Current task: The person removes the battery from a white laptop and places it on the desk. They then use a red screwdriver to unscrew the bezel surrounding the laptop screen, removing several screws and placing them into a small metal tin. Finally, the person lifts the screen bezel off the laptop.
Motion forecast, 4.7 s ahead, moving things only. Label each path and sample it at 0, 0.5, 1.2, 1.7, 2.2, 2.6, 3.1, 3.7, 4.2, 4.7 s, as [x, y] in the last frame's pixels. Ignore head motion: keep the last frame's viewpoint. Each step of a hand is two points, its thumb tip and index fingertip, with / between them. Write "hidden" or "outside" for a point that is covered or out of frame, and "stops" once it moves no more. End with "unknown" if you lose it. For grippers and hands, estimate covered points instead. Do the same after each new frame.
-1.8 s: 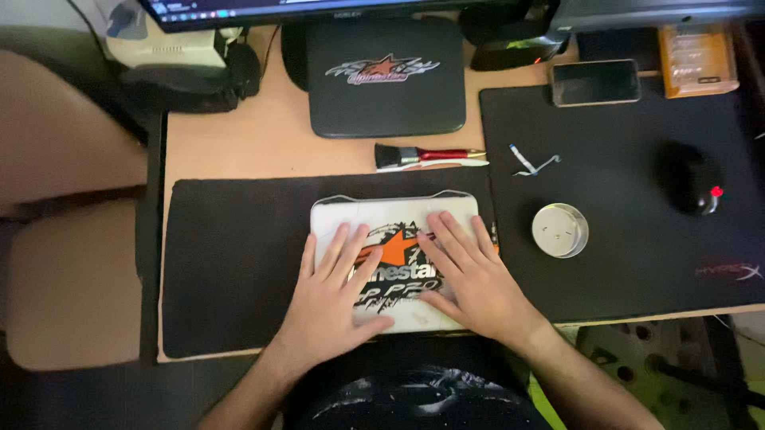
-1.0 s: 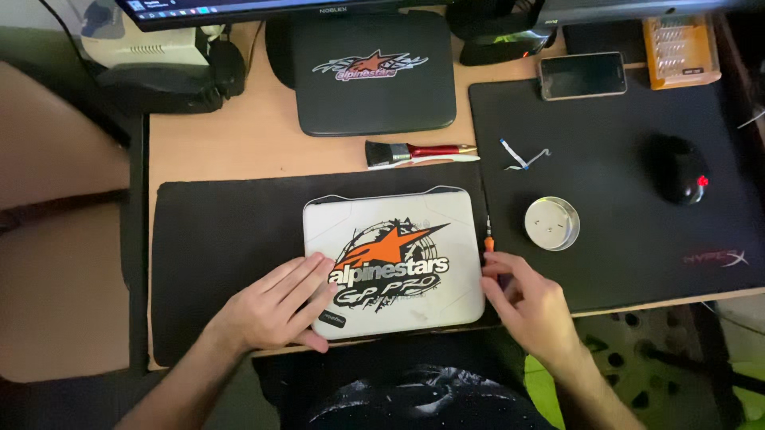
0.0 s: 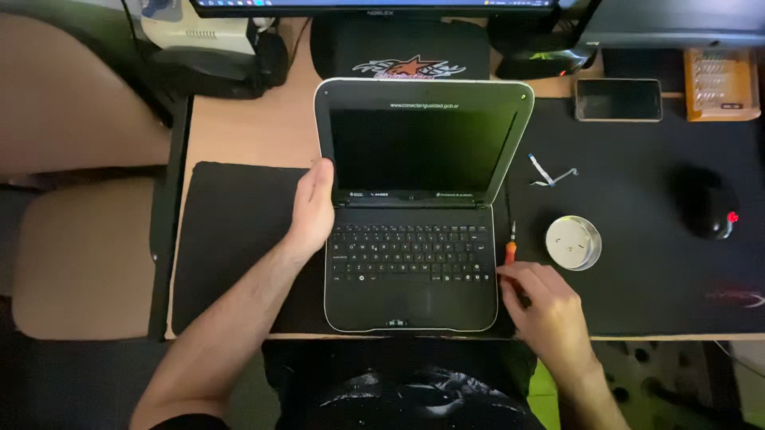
white laptop with logo sticker: [412, 213] [407, 232] [412, 250] [411, 253] [412, 250] [414, 252] [414, 253] [414, 252] [414, 254] [427, 303]
red-orange screwdriver: [510, 251] [508, 214] hidden hidden hidden hidden [515, 235] stops
left hand: [324, 163]/[320, 188] [318, 173]/[321, 154] [331, 193]/[337, 172] [343, 246]/[338, 178] [343, 245]/[342, 187] [341, 158]/[348, 136] [331, 132]/[353, 112] [327, 132]/[346, 109] [323, 141]/[346, 122] [269, 318]/[353, 306]
right hand: [506, 281]/[499, 272] [514, 234]/[506, 224] [477, 245]/[484, 204] [476, 243]/[505, 185] [475, 247]/[501, 190] [487, 180]/[499, 144] [515, 135]/[496, 124] [515, 153]/[507, 123] [520, 155]/[511, 127] [553, 334]/[500, 296]

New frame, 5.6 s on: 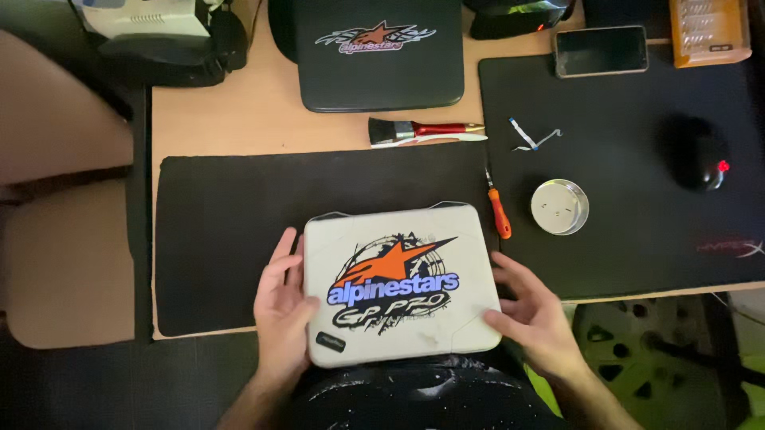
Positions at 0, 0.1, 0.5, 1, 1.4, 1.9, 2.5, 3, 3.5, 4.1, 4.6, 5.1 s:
white laptop with logo sticker: [400, 284] [404, 277] [443, 231] [341, 264] [375, 251] [387, 252] stops
white laptop battery with black label: hidden hidden hidden [341, 195] [341, 195] [341, 195] [341, 195] [341, 195] [358, 196] [339, 190] [339, 189] [345, 182]
left hand: [318, 304]/[303, 265] [324, 295]/[315, 256] [372, 281]/[371, 215] [239, 232]/[324, 210] [301, 232]/[275, 191] [389, 265]/[383, 226] [398, 264]/[401, 236] [394, 264]/[394, 236] [354, 220]/[351, 198] [356, 208]/[358, 197] [340, 199]/[332, 181] [315, 189]/[322, 170]
right hand: [485, 315]/[494, 256] [470, 320]/[473, 260] [487, 319]/[494, 237] [353, 354]/[329, 270] [387, 319]/[384, 251] [463, 236]/[464, 220] [440, 247]/[437, 239] [444, 246]/[439, 243] [422, 212]/[427, 204] [423, 203]/[423, 197] [433, 204]/[434, 180] [467, 181]/[445, 169]

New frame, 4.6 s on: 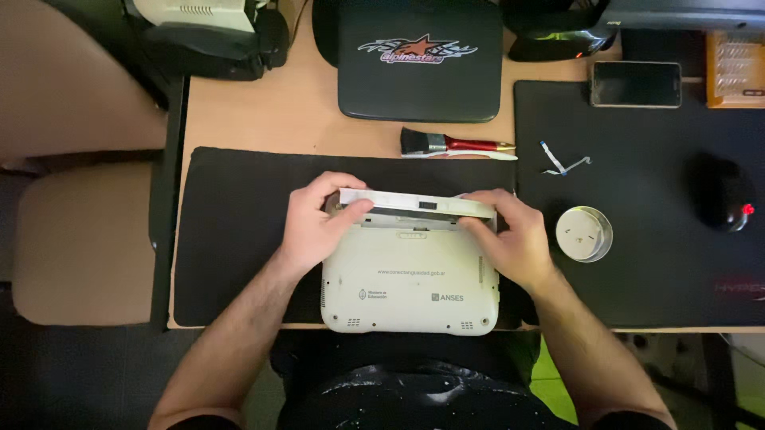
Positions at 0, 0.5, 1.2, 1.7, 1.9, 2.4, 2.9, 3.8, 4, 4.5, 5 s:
white laptop battery with black label: [417, 204] [422, 198] [427, 205] [428, 216] [421, 224] [397, 214] [393, 211] [281, 154] [254, 145] [232, 134] [224, 111]
left hand: [370, 205]/[364, 186] [346, 193]/[354, 175] [343, 187]/[363, 176] [359, 225]/[368, 180] [354, 223]/[364, 182] [349, 204]/[356, 183] [362, 227]/[354, 181] [314, 177]/[309, 143] [304, 162]/[299, 131] [283, 146]/[283, 121] [286, 145]/[273, 119]
right hand: [461, 218]/[465, 195] [499, 199]/[476, 185] [469, 225]/[480, 202] [471, 220]/[487, 225] [466, 233]/[482, 229] [455, 247]/[460, 201] [449, 241]/[455, 193] [349, 167]/[352, 135] [325, 163]/[328, 127] [320, 189]/[322, 144] [294, 172]/[302, 124]

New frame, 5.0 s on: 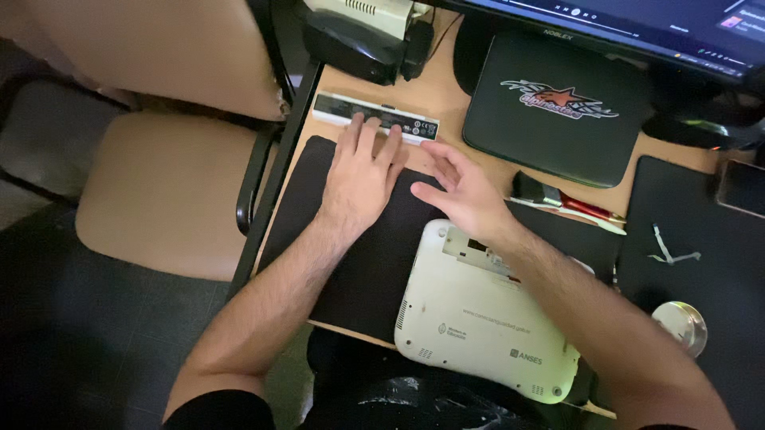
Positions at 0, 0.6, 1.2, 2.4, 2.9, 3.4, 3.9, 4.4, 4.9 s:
white laptop with logo sticker: [491, 311] [491, 311] [491, 311] [492, 314] [491, 316] [514, 319] [454, 335] [462, 334] [486, 315]
white laptop battery with black label: [375, 119] [371, 102] [374, 101] stops
red-orange screwdriver: hidden hidden hidden [637, 308] [623, 291] [644, 319] [605, 308] [610, 329] [610, 329]
left hand: [402, 159]/[397, 131] [401, 160]/[391, 114] [407, 162]/[392, 114] [447, 237]/[486, 237] [563, 282]/[534, 249] [557, 254]/[540, 245] [483, 248]/[500, 253] [401, 246]/[443, 213] [434, 246]/[449, 225]
right hand: [407, 190]/[424, 144] [405, 174]/[416, 131] [408, 174]/[418, 127] [638, 316]/[641, 299] [618, 300]/[614, 289] [627, 317]/[644, 285] [580, 330]/[586, 302] [527, 343]/[524, 296] [567, 368]/[579, 327]

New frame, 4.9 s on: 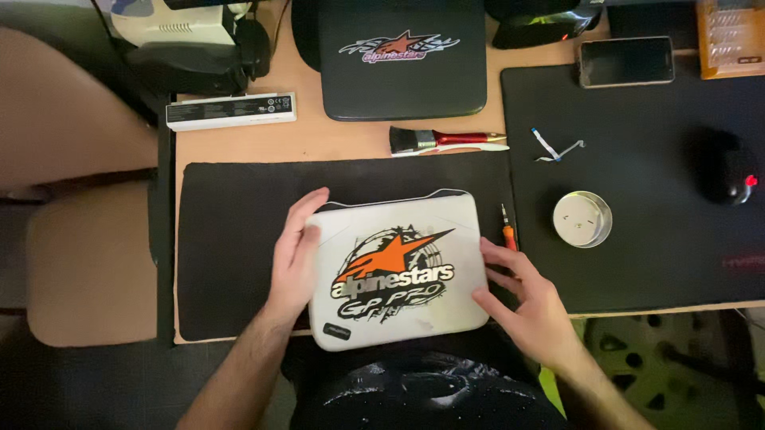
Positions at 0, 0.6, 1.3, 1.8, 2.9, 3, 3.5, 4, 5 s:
white laptop with logo sticker: [397, 270] [408, 269] [410, 274] [409, 227] [408, 319] [412, 323] stops
red-orange screwdriver: [509, 236] [509, 236] [509, 236] [509, 236] [509, 236] [509, 236] [509, 236] [509, 236] [527, 222]
left hand: [315, 225]/[327, 200] [352, 348]/[369, 266] [335, 372]/[338, 289] [280, 159]/[287, 192] [319, 259]/[335, 246] [326, 266]/[342, 259] [341, 276]/[315, 304] [344, 290]/[314, 305] [442, 219]/[453, 205]
right hand: [477, 291]/[480, 249] [488, 309]/[499, 276] [549, 304]/[508, 265] [497, 300]/[504, 268] outside/[530, 384] outside/[540, 389] outside/[538, 370] outside/[534, 383] [527, 238]/[531, 222]

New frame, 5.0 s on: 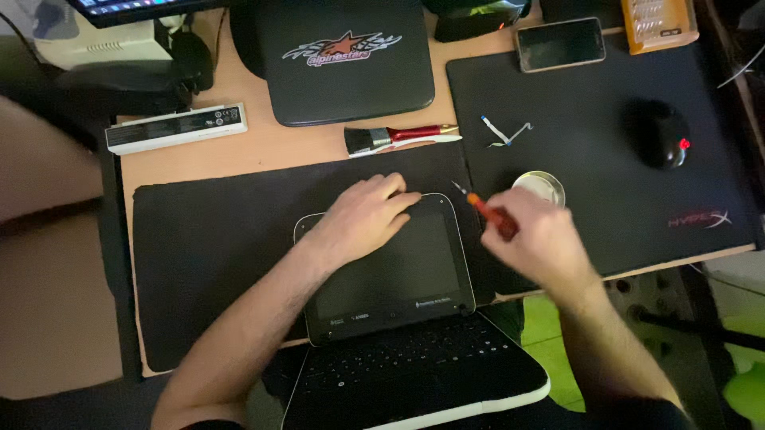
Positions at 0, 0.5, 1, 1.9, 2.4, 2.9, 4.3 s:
red-orange screwdriver: [485, 209] [460, 175] [457, 177] [456, 187] [452, 181] [458, 179] [455, 187]
right hand: [488, 224]/[489, 208] [450, 177]/[449, 171] [445, 180]/[445, 173] [448, 200]/[448, 180] [459, 168]/[439, 169] [454, 176]/[451, 168] [457, 176]/[449, 179]

